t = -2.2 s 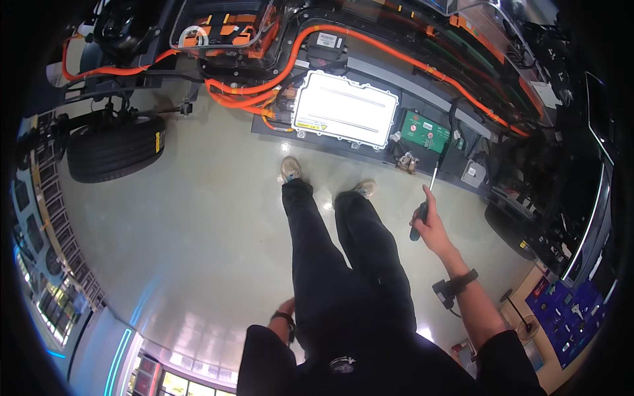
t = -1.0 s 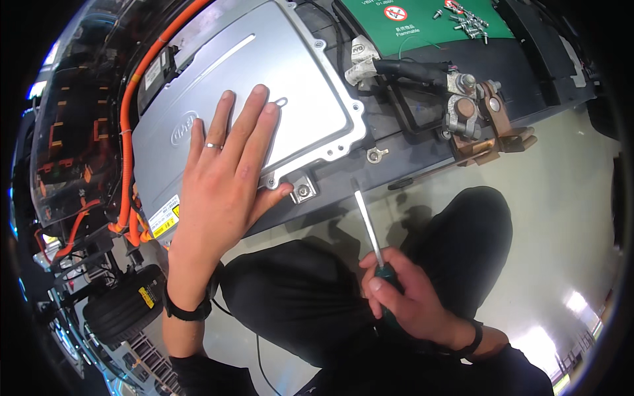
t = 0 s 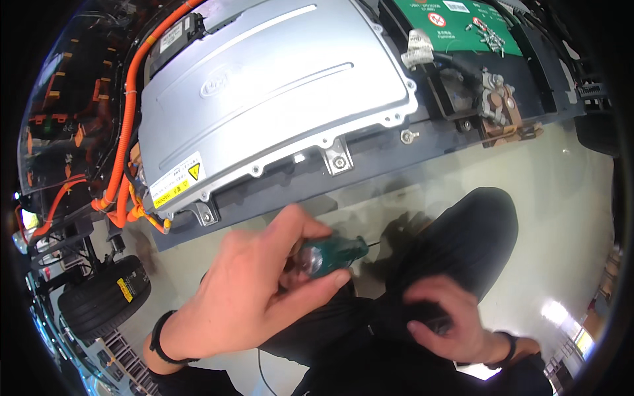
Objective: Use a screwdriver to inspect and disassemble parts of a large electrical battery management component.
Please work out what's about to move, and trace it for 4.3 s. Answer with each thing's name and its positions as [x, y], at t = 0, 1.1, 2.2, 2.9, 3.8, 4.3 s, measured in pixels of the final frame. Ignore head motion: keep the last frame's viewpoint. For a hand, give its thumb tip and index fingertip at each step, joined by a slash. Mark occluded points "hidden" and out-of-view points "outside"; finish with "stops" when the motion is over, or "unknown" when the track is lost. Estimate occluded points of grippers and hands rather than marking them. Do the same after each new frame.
green-handled screwdriver: [369, 158] [391, 225] [394, 179] [395, 183] [380, 225] [518, 159]
left hand: [332, 282]/[314, 245] [378, 312]/[390, 261] [299, 151]/[335, 92] [303, 149]/[333, 92] [310, 155]/[324, 82] [275, 114]/[245, 58]
right hand: [411, 318]/[407, 285] [394, 185]/[377, 205] [393, 196]/[371, 189] [400, 178]/[372, 175] [389, 237]/[364, 242] [515, 208]/[492, 182]

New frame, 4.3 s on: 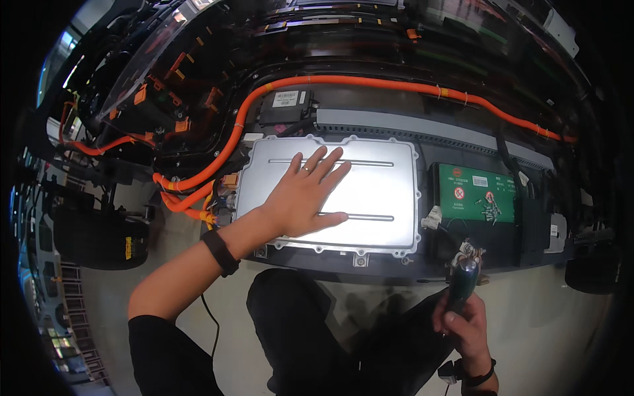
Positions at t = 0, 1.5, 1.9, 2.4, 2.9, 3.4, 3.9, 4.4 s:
green-handled screwdriver: [459, 295] [475, 193] [489, 187] [469, 249] [447, 245] [473, 246] [449, 388] [442, 343]
small silver screw: hidden hidden hidden hidden hidden hidden [425, 376] [419, 335]
left hand: [345, 216]/[342, 166] [330, 204]/[332, 164] [329, 198]/[329, 170] [328, 222]/[325, 194] [287, 282]/[287, 276] [381, 265]/[382, 255] [309, 327]/[312, 325] [340, 346]/[341, 344]
right hand: [445, 317]/[440, 302] [478, 200]/[480, 195] [485, 202]/[492, 193] [449, 259]/[451, 249] [429, 252]/[429, 249] [453, 256]/[453, 250] [447, 378]/[438, 372] [440, 344]/[428, 340]

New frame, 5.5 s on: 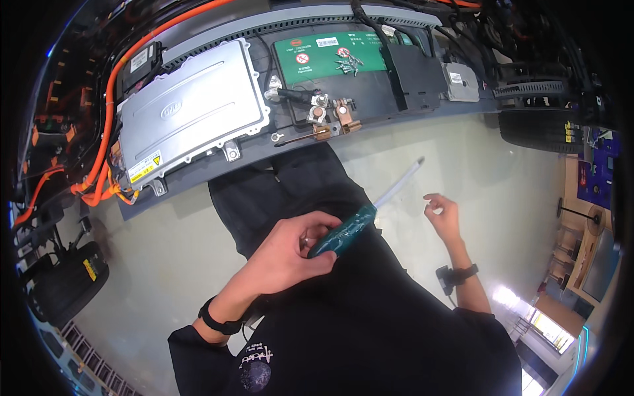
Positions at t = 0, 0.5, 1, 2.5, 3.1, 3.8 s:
green-handled screwdriver: [367, 214] [332, 176] [331, 176] [310, 164] [303, 160] [300, 160]
left hand: [331, 252]/[330, 239] [325, 201]/[325, 211] [322, 198]/[319, 213] [298, 187]/[299, 197] [287, 180]/[287, 190] [283, 180]/[283, 190]
right hand: [426, 211]/[426, 206] [388, 246]/[386, 244] [402, 230]/[400, 228] [396, 218]/[393, 217] stops

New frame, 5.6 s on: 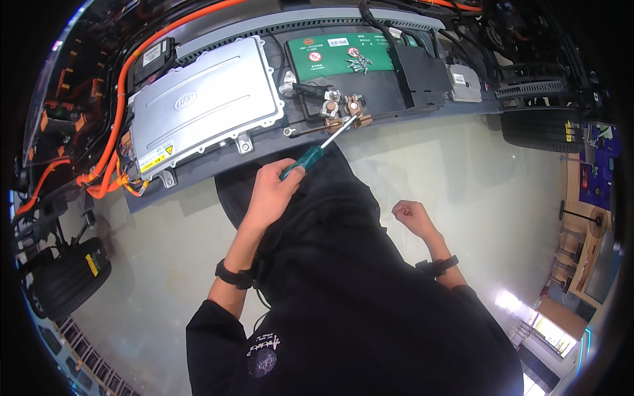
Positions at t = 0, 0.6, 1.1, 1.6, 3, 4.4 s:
green-handled screwdriver: [318, 150] [325, 146] [324, 146] [327, 145] [323, 144] [308, 159]
left hand: [302, 170]/[300, 182] [312, 164]/[310, 177] [310, 164]/[307, 174] [315, 163]/[315, 172] [310, 162]/[309, 173] [297, 184]/[297, 190]
right hand: [398, 215]/[395, 215] [398, 214]/[395, 214] [398, 215]/[395, 214] [401, 224]/[399, 223] [398, 220]/[395, 220] [387, 222]/[384, 220]

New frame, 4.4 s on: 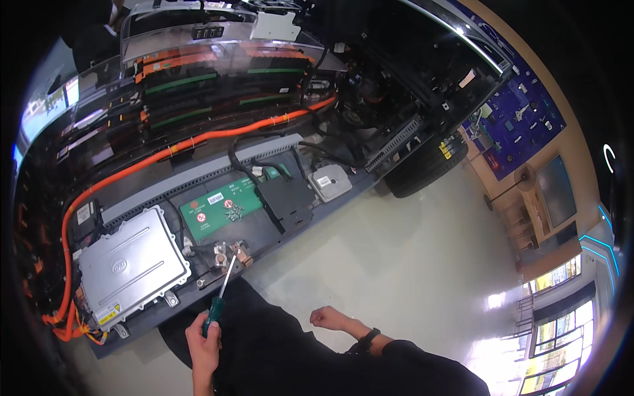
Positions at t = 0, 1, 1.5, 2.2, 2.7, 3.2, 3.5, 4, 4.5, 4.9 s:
green-handled screwdriver: [219, 300] [237, 284] [234, 283] stops
left hand: [217, 321]/[220, 325] [239, 305]/[236, 304] [236, 303]/[233, 305] [229, 302]/[226, 302] stops

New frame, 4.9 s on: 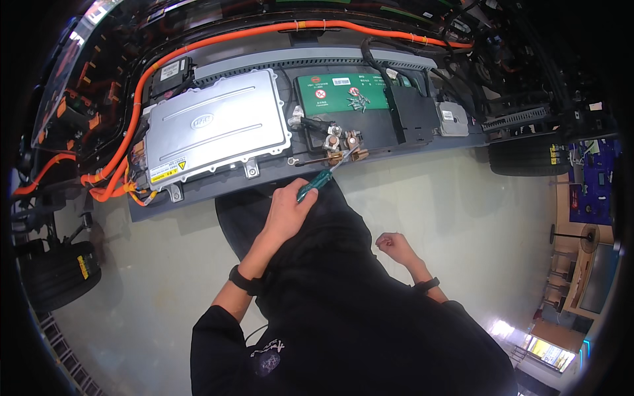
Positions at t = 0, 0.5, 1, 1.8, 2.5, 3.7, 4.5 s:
green-handled screwdriver: [327, 173] [325, 172] [326, 173] [326, 174] [256, 257] [178, 163] [182, 205]
small silver screw: hidden hidden hidden hidden hidden [235, 180] [241, 162]
left hand: [316, 191]/[311, 192] [315, 190]/[309, 190] [315, 190]/[308, 190] [315, 190]/[309, 189] [257, 281]/[262, 278] [183, 182]/[180, 189] [189, 230]/[187, 223]
right hand: [382, 246]/[379, 246] [381, 246]/[379, 246] [382, 246]/[378, 246] [382, 246]/[378, 246] [380, 232]/[376, 232] [244, 188]/[242, 180] [246, 166]/[250, 158]

